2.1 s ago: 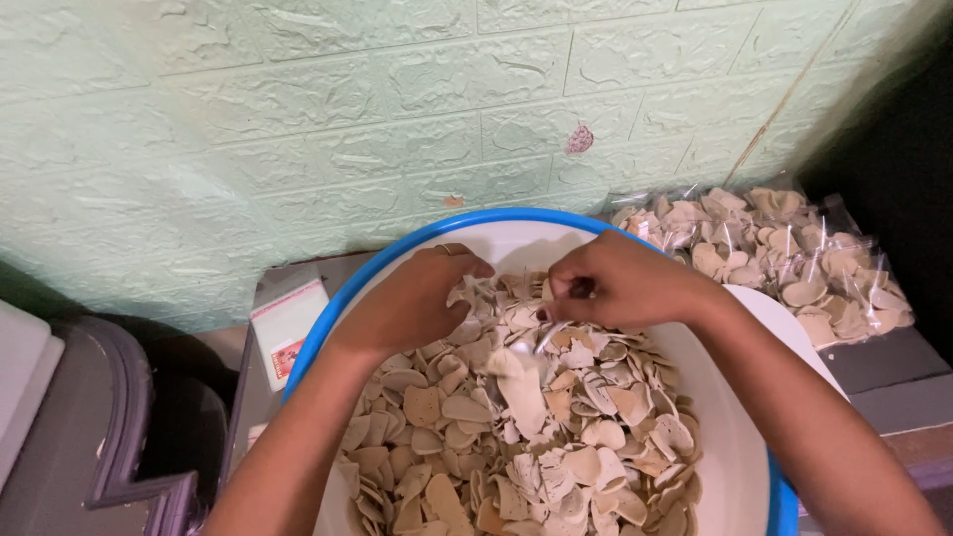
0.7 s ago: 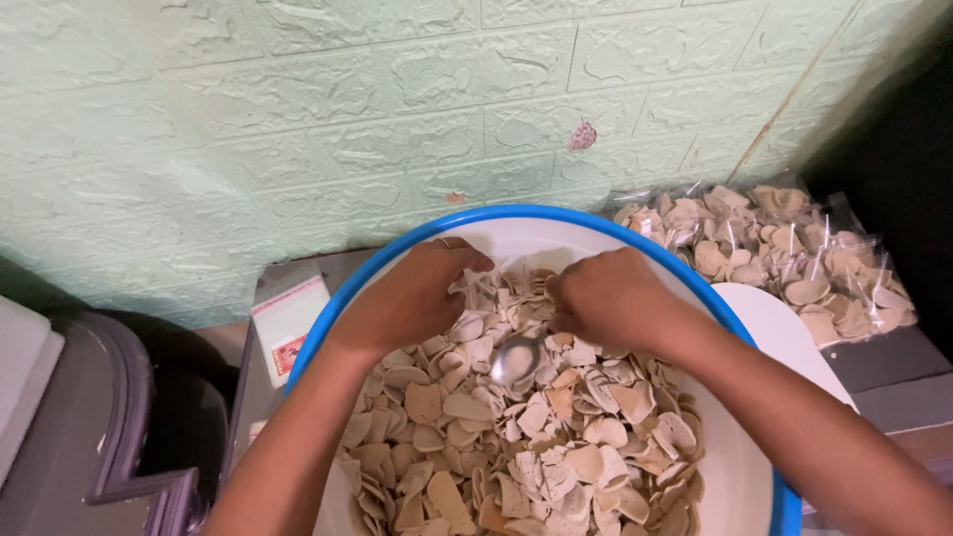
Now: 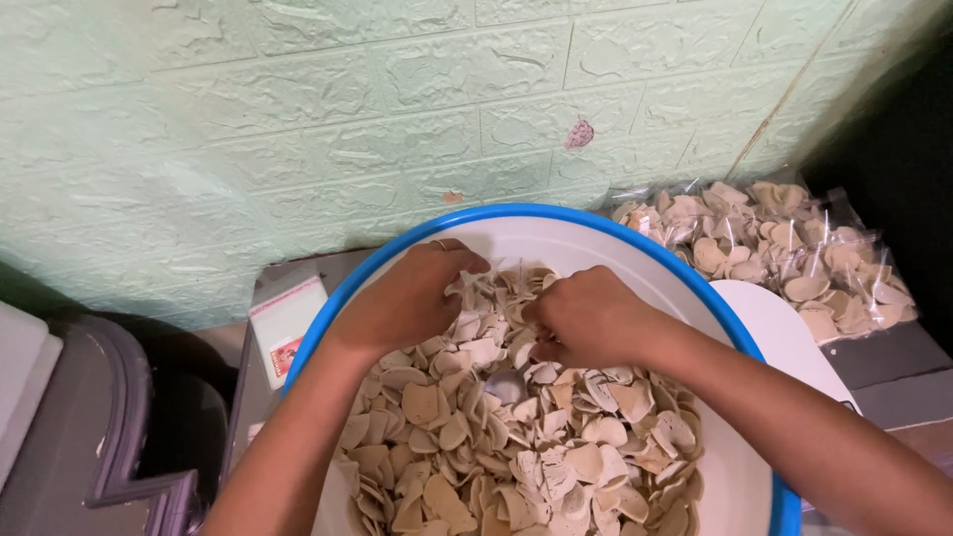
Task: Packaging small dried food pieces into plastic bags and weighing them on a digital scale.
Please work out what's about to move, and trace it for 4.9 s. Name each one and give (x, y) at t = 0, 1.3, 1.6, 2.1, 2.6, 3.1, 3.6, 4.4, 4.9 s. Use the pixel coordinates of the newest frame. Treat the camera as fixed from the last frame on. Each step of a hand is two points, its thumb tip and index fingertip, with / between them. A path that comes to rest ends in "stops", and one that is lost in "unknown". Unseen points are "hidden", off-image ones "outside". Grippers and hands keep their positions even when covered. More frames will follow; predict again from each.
metal spoon: (515, 377) (541, 341) (544, 301) (530, 309) (547, 362) (545, 361) (524, 345) (489, 337) (523, 357)
small clear plastic bag of dried chips: (484, 295) (480, 298) (476, 298) (479, 293) (480, 274) (475, 287) (482, 297) (485, 306) (475, 289)
left hand: (454, 294)/(479, 269) (453, 299)/(480, 273) (454, 301)/(481, 276) (459, 305)/(487, 281) (449, 278)/(476, 241) (453, 290)/(475, 252) (464, 313)/(498, 282) (465, 310)/(499, 284) (443, 279)/(468, 254)
right hand: (538, 354)/(558, 335) (549, 303)/(581, 298) (563, 260)/(600, 269) (557, 256)/(599, 273) (561, 296)/(598, 296) (562, 296)/(598, 297) (548, 279)/(583, 290) (522, 315)/(516, 306) (547, 336)/(571, 315)

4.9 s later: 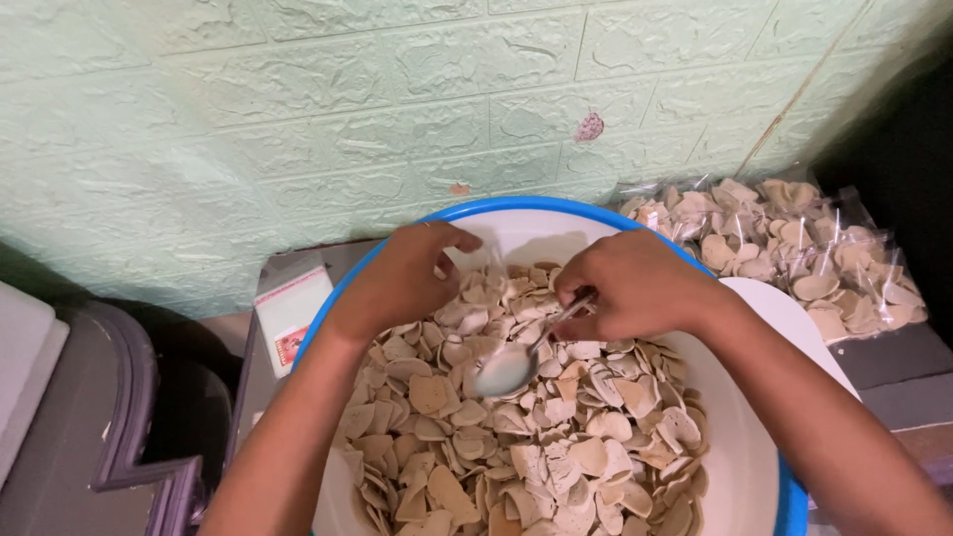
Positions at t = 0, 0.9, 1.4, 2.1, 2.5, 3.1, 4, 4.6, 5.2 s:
metal spoon: (529, 353) (509, 338) (510, 344) (538, 355) (530, 337) (524, 316) (531, 362) (537, 376) (506, 323)
left hand: (449, 273)/(474, 248) (440, 269)/(463, 235) (441, 271)/(464, 238) (447, 281)/(472, 249) (457, 293)/(485, 262) (453, 286)/(481, 259) (438, 283)/(462, 257) (444, 286)/(469, 258) (457, 294)/(485, 266)
right hand: (553, 331)/(578, 311) (544, 318)/(558, 312) (546, 331)/(562, 321) (553, 339)/(580, 334) (548, 300)/(598, 299) (552, 278)/(601, 294) (552, 339)/(571, 327) (553, 343)/(589, 338) (538, 286)/(585, 297)

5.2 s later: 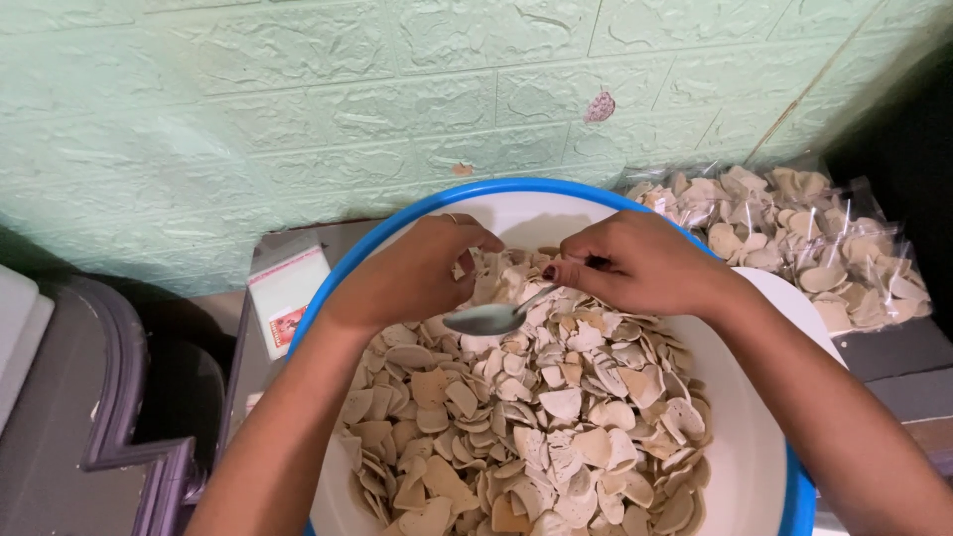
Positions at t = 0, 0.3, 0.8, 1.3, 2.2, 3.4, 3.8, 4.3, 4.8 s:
metal spoon: (515, 310) (539, 348) (512, 346) (516, 362) (510, 303) (662, 88) (581, 119) (612, 110) (674, 83)
small clear plastic bag of dried chips: (493, 278) (483, 280) (486, 280) (486, 279) (492, 274) (532, 236) (511, 211) (516, 205) (520, 217)
left hand: (465, 278)/(493, 249) (453, 263)/(479, 239) (451, 266)/(477, 240) (451, 270)/(477, 243) (461, 274)/(490, 243) (553, 292)/(549, 238) (536, 266)/(515, 198) (520, 240)/(522, 200) (521, 258)/(521, 212)
right hand: (551, 272)/(598, 284) (565, 300)/(608, 298) (545, 331)/(567, 323) (536, 336)/(567, 328) (538, 278)/(584, 281) (625, 165)/(610, 154) (562, 207)/(564, 190) (584, 191)/(576, 193) (599, 172)/(597, 169)

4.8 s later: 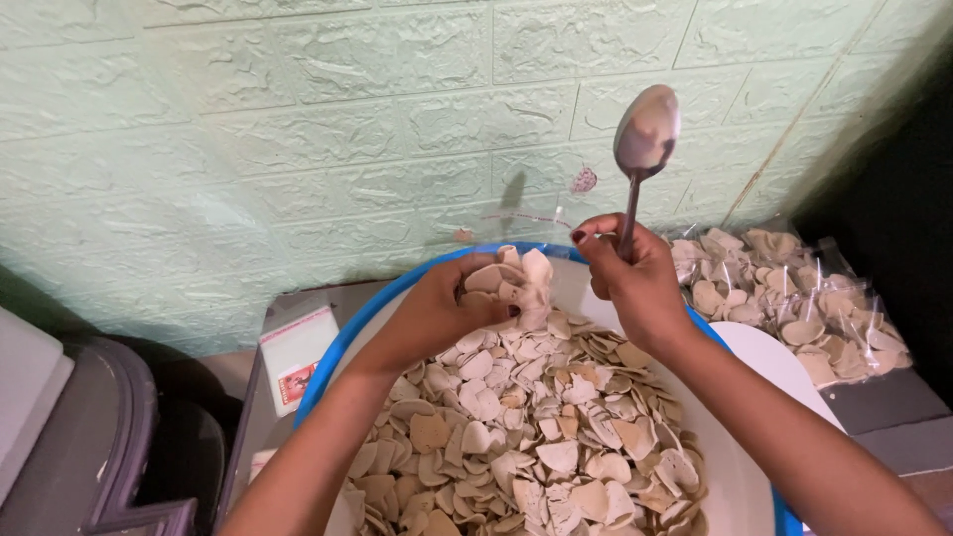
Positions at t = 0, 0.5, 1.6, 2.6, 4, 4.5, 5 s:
metal spoon: (637, 168) (633, 168) (616, 194) (775, 314) (817, 282) (743, 155) (515, 173)
small clear plastic bag of dried chips: (515, 277) (523, 289) (554, 276) (761, 388) (760, 362) (637, 261) (463, 265)
left hand: (516, 312)/(516, 273) (522, 327)/(522, 285) (536, 315)/(534, 260) (457, 292)/(453, 262) (447, 295)/(444, 266) (480, 301)/(479, 250) (474, 294)/(464, 251)
right hand: (581, 238)/(579, 236) (591, 231)/(595, 222) (585, 253)/(588, 241) (776, 350)/(774, 370) (795, 336)/(786, 337) (709, 236)/(702, 238) (549, 209)/(535, 228)

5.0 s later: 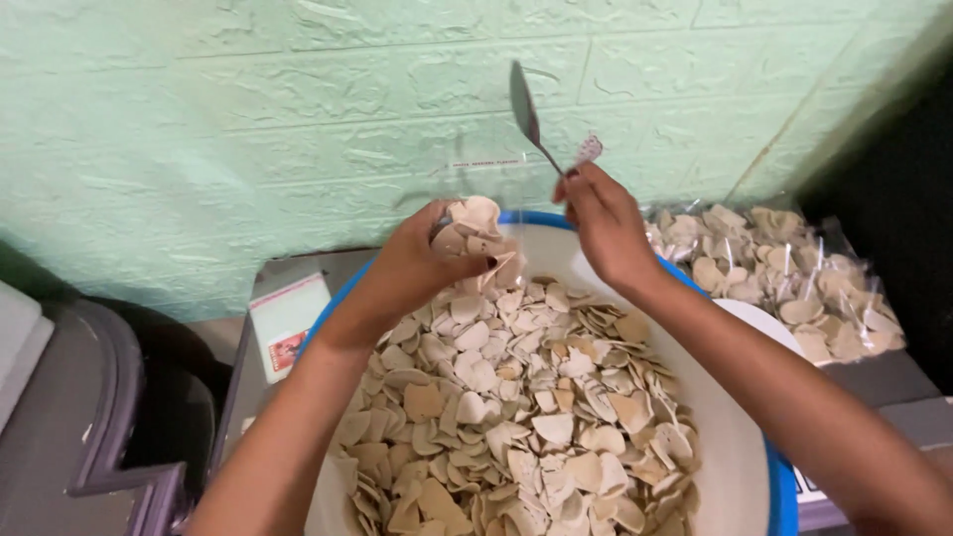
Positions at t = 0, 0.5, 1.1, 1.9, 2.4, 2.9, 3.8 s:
metal spoon: (538, 138) (513, 276) (510, 270) (531, 288) (537, 284) (544, 279) (529, 196)
small clear plastic bag of dried chips: (479, 235) (447, 213) (456, 216) (455, 216) (456, 220) (460, 268) (477, 262)
left hand: (492, 265)/(479, 221) (485, 241)/(444, 202) (486, 244)/(463, 209) (487, 246)/(466, 210) (475, 255)/(459, 212) (452, 306)/(453, 244) (497, 297)/(490, 250)
right hand: (573, 178)/(555, 198) (558, 263)/(559, 269) (559, 263)/(558, 277) (544, 299)/(549, 300) (547, 289)/(563, 294) (567, 246)/(595, 260) (574, 205)/(584, 203)

